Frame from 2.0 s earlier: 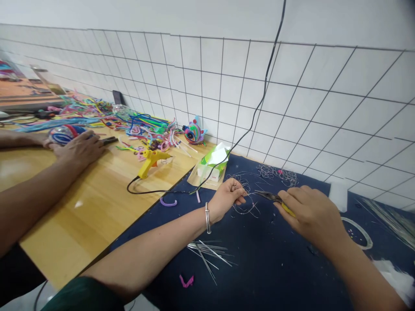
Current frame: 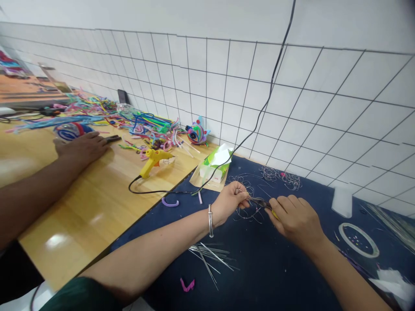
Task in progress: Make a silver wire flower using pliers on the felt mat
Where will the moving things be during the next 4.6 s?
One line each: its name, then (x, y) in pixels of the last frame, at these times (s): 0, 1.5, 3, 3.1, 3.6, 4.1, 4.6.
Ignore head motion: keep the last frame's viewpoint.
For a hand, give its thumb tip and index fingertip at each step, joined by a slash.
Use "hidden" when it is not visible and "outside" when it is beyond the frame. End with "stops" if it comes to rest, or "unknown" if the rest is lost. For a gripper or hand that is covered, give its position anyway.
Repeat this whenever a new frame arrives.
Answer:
yellow-handled pliers: (266, 205) (265, 205) (265, 208) (263, 206) (265, 204) (275, 203) (275, 204)
silver wire flower with partial petals: (247, 206) (248, 205) (248, 209) (247, 206) (247, 204) (261, 203) (260, 204)
left hand: (250, 193)/(246, 193) (249, 192)/(246, 192) (249, 195)/(245, 195) (248, 193)/(245, 194) (247, 191)/(244, 192) (260, 190)/(256, 191) (260, 192)/(256, 193)
right hand: (272, 211)/(272, 202) (271, 210)/(272, 205) (264, 211)/(264, 206) (263, 211)/(263, 205) (265, 208)/(264, 202) (274, 206)/(273, 201) (276, 208)/(275, 202)

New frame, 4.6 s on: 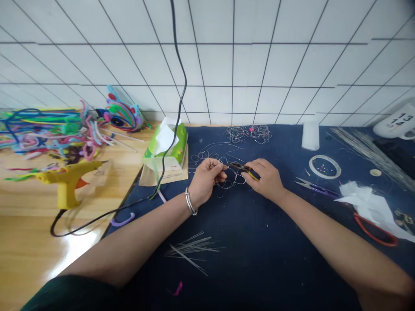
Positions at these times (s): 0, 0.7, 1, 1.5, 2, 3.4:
yellow-handled pliers: (245, 169) (249, 169) (242, 191) (197, 206) (185, 202) (272, 180)
silver wire flower with partial petals: (228, 177) (226, 176) (226, 160) (215, 137) (240, 151) (254, 167)
left hand: (224, 164)/(222, 166) (221, 163)/(219, 165) (219, 153)/(217, 155) (203, 118)/(199, 120) (231, 133)/(226, 131) (249, 159)/(246, 161)
right hand: (247, 174)/(245, 167) (251, 175)/(250, 165) (245, 197)/(241, 187) (205, 207)/(198, 202) (196, 199)/(196, 198) (286, 184)/(279, 181)

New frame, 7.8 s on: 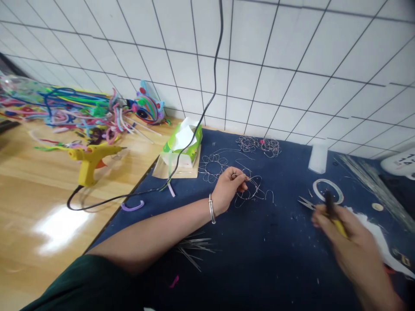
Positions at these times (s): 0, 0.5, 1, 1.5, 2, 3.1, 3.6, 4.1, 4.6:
yellow-handled pliers: hidden (267, 173) (273, 176) (265, 184) (265, 184) (274, 184) (272, 186) (274, 186) (279, 184)
silver wire flower with partial petals: (250, 188) (250, 188) (254, 193) (248, 194) (252, 198) (261, 204) (262, 207) (262, 209) (258, 198)
left hand: (247, 175)/(245, 176) (250, 175)/(248, 177) (252, 179)/(251, 181) (248, 179)/(246, 181) (254, 183)/(250, 182) (261, 191)/(259, 190) (265, 196)/(259, 194) (267, 199)/(265, 200) (257, 186)/(256, 188)

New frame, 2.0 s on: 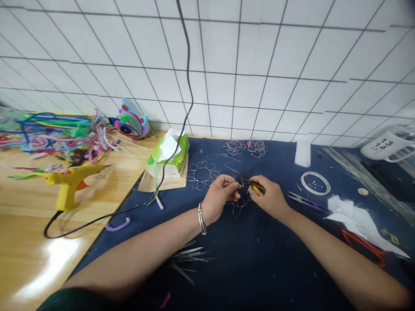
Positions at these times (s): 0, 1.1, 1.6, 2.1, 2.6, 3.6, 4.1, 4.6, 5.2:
yellow-handled pliers: (250, 183) (258, 182) (256, 183) (257, 183) (263, 181) (256, 186) stops
silver wire flower with partial petals: (239, 198) (247, 203) (248, 206) (248, 208) (244, 197) (244, 202) (243, 203) (245, 205) (246, 206)
left hand: (239, 183)/(235, 183) (246, 190)/(245, 189) (251, 194)/(245, 194) (253, 197)/(252, 198) (242, 185)/(242, 188) (244, 187)/(242, 187) (244, 186)/(242, 187) (247, 196)/(251, 193) (246, 194)/(250, 194)
right hand: (252, 190)/(249, 183) (257, 188)/(253, 181) (257, 190)/(252, 184) (255, 190)/(252, 184) (259, 186)/(260, 180) (252, 193)/(251, 187) (253, 194)/(251, 189) stops

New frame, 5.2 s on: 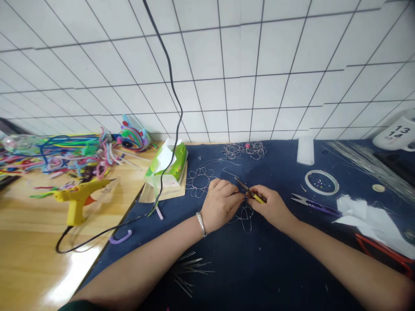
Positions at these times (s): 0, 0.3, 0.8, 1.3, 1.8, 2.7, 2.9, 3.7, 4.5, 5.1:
yellow-handled pliers: (252, 193) (252, 192) (254, 192) (255, 191) (261, 184) (268, 193) stops
silver wire flower with partial petals: (243, 213) (243, 211) (245, 210) (246, 209) (250, 202) (247, 196) (248, 196) (248, 198) stops
left hand: (242, 200)/(247, 199) (239, 196)/(242, 196) (235, 196)/(237, 199) (238, 200)/(241, 202) (245, 187)/(244, 191) (241, 181)/(244, 183) stops
right hand: (250, 201)/(247, 197) (251, 199)/(248, 194) (252, 199)/(249, 194) (253, 198)/(250, 193) (258, 192)/(255, 186) (270, 197)/(268, 191) (271, 197)/(268, 191) (270, 198)/(267, 193) stops

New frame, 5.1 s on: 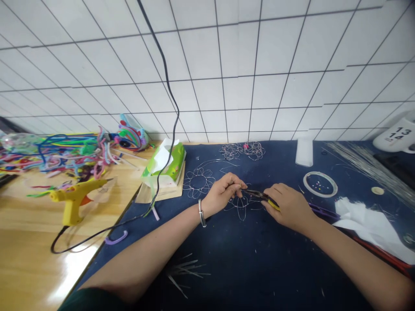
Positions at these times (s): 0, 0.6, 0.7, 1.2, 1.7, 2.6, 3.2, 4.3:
left hand: (240, 185)/(242, 186) (240, 185)/(243, 185) (242, 186)/(243, 184) (245, 189)/(243, 186) (245, 191)/(242, 188) stops

